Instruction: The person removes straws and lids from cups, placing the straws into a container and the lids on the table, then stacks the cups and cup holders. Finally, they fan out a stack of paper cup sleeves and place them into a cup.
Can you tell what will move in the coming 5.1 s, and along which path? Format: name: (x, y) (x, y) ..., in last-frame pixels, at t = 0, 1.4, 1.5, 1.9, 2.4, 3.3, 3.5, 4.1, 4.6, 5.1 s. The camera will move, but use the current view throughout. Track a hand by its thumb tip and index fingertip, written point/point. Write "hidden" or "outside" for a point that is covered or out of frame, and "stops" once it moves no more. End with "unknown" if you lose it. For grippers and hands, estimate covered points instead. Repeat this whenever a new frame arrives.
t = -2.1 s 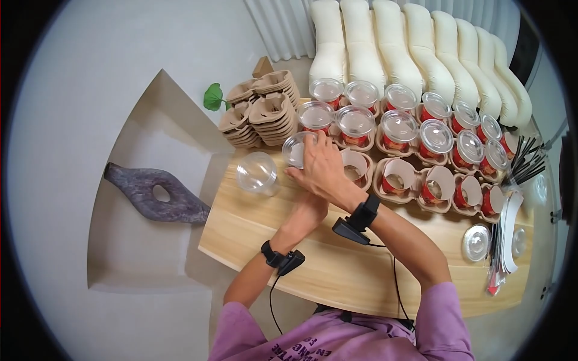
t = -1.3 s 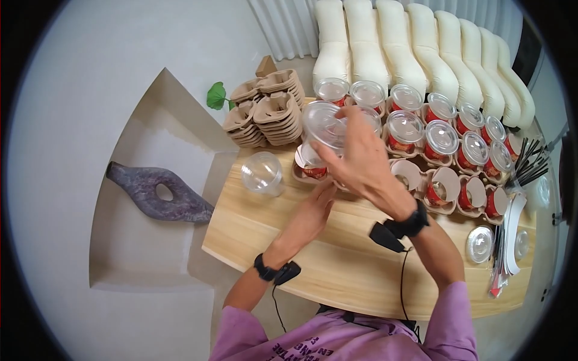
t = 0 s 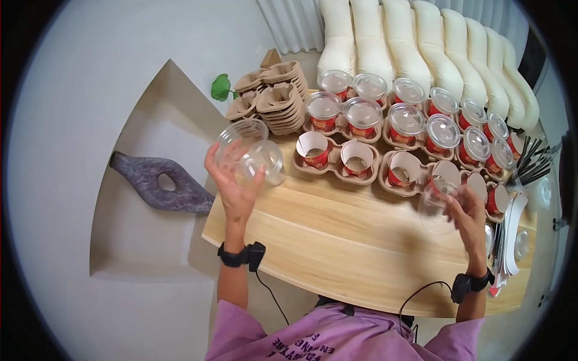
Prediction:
clear plastic cup: (240, 150) (263, 163) stops
clear plastic lid: (442, 206) (482, 241) stops
clear plastic cup: (497, 162) (497, 162) (497, 162) (494, 161) (494, 159) (496, 153) (500, 149) (526, 142) (494, 211) (464, 202)
clear plastic lid: (502, 153) (502, 153) (502, 153) (498, 153) (498, 150) (500, 143) (502, 138) (534, 140) (509, 211) (491, 241)
left hand: (264, 169)/(220, 143) (466, 195)/(476, 182) (477, 187)/(484, 178) (481, 186)/(480, 181) (483, 186)/(482, 184) (480, 186)/(481, 184) (481, 186)/(481, 183) (479, 190)/(480, 181) (490, 237)/(501, 185) (467, 234)/(467, 184)
right hand: (448, 197)/(447, 195) (504, 220)/(510, 209) (504, 200)/(510, 184) (497, 145)/(501, 134) (495, 157)/(502, 145) (496, 153)/(505, 136) (497, 152)/(505, 128) (527, 155)/(543, 121) (520, 209)/(507, 199) (500, 240)/(501, 237)

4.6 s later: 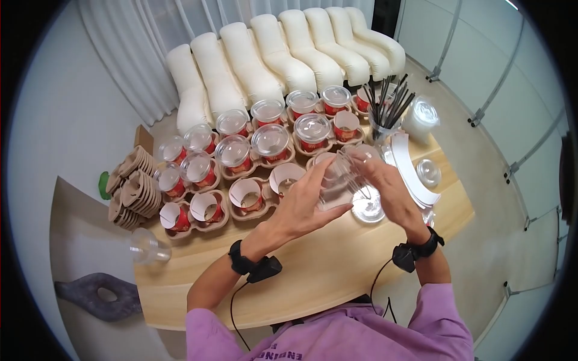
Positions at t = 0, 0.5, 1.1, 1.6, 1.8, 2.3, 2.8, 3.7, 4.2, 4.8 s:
clear plastic cup: (340, 181) (298, 196) (168, 236) (123, 260) (119, 265) (139, 244) (147, 245) stops
clear plastic lid: (359, 170) (378, 199) (370, 201) (333, 212) (327, 216) stops
clear plastic cup: (312, 136) (312, 136) (312, 136) (312, 136) (312, 136) (312, 136) (312, 136) (312, 135) (318, 111) (323, 166)
clear plastic lid: (312, 126) (312, 126) (312, 126) (312, 126) (312, 126) (312, 126) (312, 126) (311, 126) (321, 97) (336, 151)
left hand: (349, 207)/(332, 155) (318, 220)/(290, 180) (194, 244)/(139, 226) (126, 262)/(109, 261) (128, 262)/(108, 262) (147, 250)/(125, 246) (233, 227)/(231, 201) (298, 160)/(297, 162) (298, 150)/(291, 152) (332, 191)/(309, 134)
right hand: (363, 163)/(354, 160) (384, 193)/(387, 188) (373, 199)/(384, 187) (340, 213)/(350, 196) (352, 220)/(361, 205) (335, 168)/(338, 158) (307, 135)/(315, 113) (305, 140)/(315, 117) (318, 115)/(331, 94) (346, 150)/(348, 153)

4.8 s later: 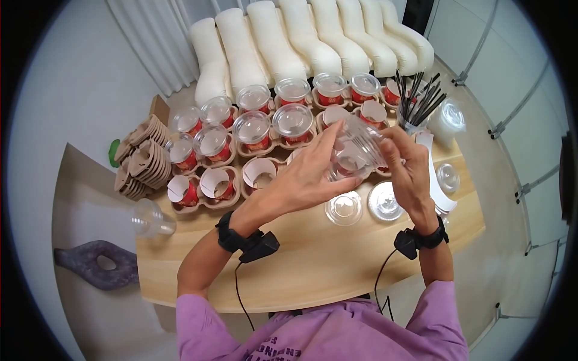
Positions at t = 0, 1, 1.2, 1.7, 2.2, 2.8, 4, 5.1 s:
clear plastic cup: (350, 155) (134, 209) (117, 232) (144, 221) (152, 219) stops
clear plastic lid: (366, 142) (342, 207) (340, 208) (340, 208) (340, 208) (340, 208) (340, 208) hidden
clear plastic cup: (294, 129) (294, 129) (294, 129) (294, 129) (294, 129) (292, 129) (319, 147) (137, 206)
clear plastic lid: (293, 119) (293, 119) (293, 119) (293, 119) (293, 119) (290, 120) (332, 130) (342, 207)
left hand: (357, 184)/(339, 119) (139, 214)/(112, 210) (128, 228)/(104, 230) (153, 227)/(131, 218) (240, 184)/(244, 163) (274, 152)/(273, 153) (334, 168)/(306, 122) (149, 208)/(130, 190)
right hand: (378, 141)/(378, 145) (362, 206)/(369, 190) (361, 212)/(366, 195) (337, 176)/(340, 164) (292, 126)/(302, 99) (290, 141)/(290, 100) (332, 130)/(331, 128) (357, 206)/(366, 186)

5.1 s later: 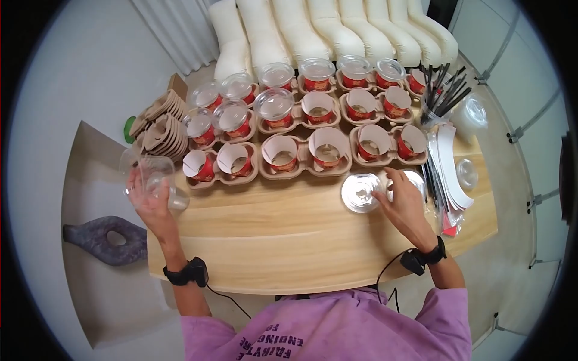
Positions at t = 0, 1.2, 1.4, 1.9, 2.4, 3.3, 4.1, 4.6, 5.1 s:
clear plastic cup: (150, 179) (160, 192) (160, 192) (160, 192) (160, 192) (160, 192) (160, 192) (160, 192) hidden
clear plastic cup: (276, 114) (276, 114) (275, 113) (274, 113) (274, 108) (296, 140) (174, 159) (124, 204) (153, 191)
clear plastic lid: (274, 104) (274, 104) (272, 103) (270, 104) (268, 97) (303, 124) (363, 189) (351, 196) (351, 196)
left hand: (162, 181)/(143, 162) (199, 178)/(192, 157) (246, 145)/(252, 132) (251, 141)/(260, 136) (256, 139)/(258, 139) (310, 162)/(285, 110) (204, 179)/(146, 140) (130, 195)/(106, 200) (158, 193)/(130, 190)
right hand: (377, 192)/(388, 172) (285, 113)/(289, 93) (275, 119)/(276, 91) (268, 123)/(276, 94) (266, 109)/(277, 86) (308, 119)/(326, 119) (371, 192)/(380, 178) (377, 196)/(386, 176) (326, 155)/(333, 140)

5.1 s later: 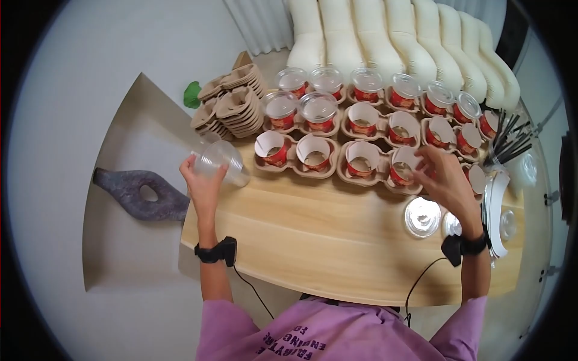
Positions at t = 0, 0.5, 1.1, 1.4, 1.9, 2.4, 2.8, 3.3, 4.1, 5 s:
clear plastic cup: (320, 116) (320, 116) (315, 116) (314, 116) (314, 109) (327, 110) (352, 122) (238, 151) (193, 155) (225, 162)
clear plastic lid: (318, 106) (318, 106) (312, 106) (312, 105) (309, 97) (325, 82) (367, 118) (452, 185) (392, 224) (392, 224)
left hand: (223, 165)/(191, 153) (295, 142)/(300, 132) (293, 136)/(295, 135) (296, 133)/(294, 135) (297, 135)/(298, 135) (337, 123)/(311, 74) (364, 157)/(338, 97) (267, 181)/(218, 130) (213, 168)/(179, 156) (294, 137)/(294, 133)
right hand: (413, 175)/(421, 162) (330, 119)/(339, 102) (309, 126)/(327, 94) (314, 120)/(326, 94) (309, 111)/(325, 90) (334, 102)/(353, 87) (377, 114)/(380, 118) (443, 197)/(446, 192) (436, 219)/(445, 202) (276, 101)/(290, 95)

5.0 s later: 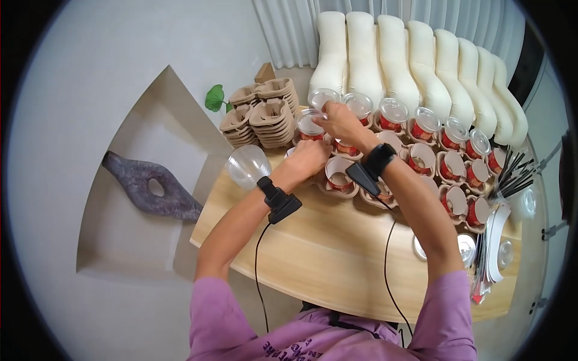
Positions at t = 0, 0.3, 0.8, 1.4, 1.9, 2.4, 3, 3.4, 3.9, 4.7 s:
clear plastic cup: (312, 131) (310, 130) (309, 129) (310, 116) (349, 144) (390, 191) (244, 149) (218, 151) (250, 167) (250, 167)
clear plastic lid: (312, 122) (310, 121) (308, 120) (312, 102) (361, 131) (406, 187) (435, 239) stops
left hand: (324, 155)/(324, 152) (325, 151)/(324, 147) (332, 148)/(335, 135) (324, 149)/(326, 142) (369, 168)/(341, 108) (395, 220)/(388, 155) (258, 167)/(225, 134) (238, 160)/(203, 142) (243, 183)/(218, 157) (457, 140)/(458, 138)
right hand: (313, 119)/(325, 115) (300, 126)/(321, 111) (293, 134)/(321, 110) (308, 113)/(327, 94) (357, 142)/(366, 122) (419, 181)/(414, 178) (446, 241)/(454, 234) (445, 243)/(459, 232) (460, 240)/(470, 233) (479, 140)/(480, 138)

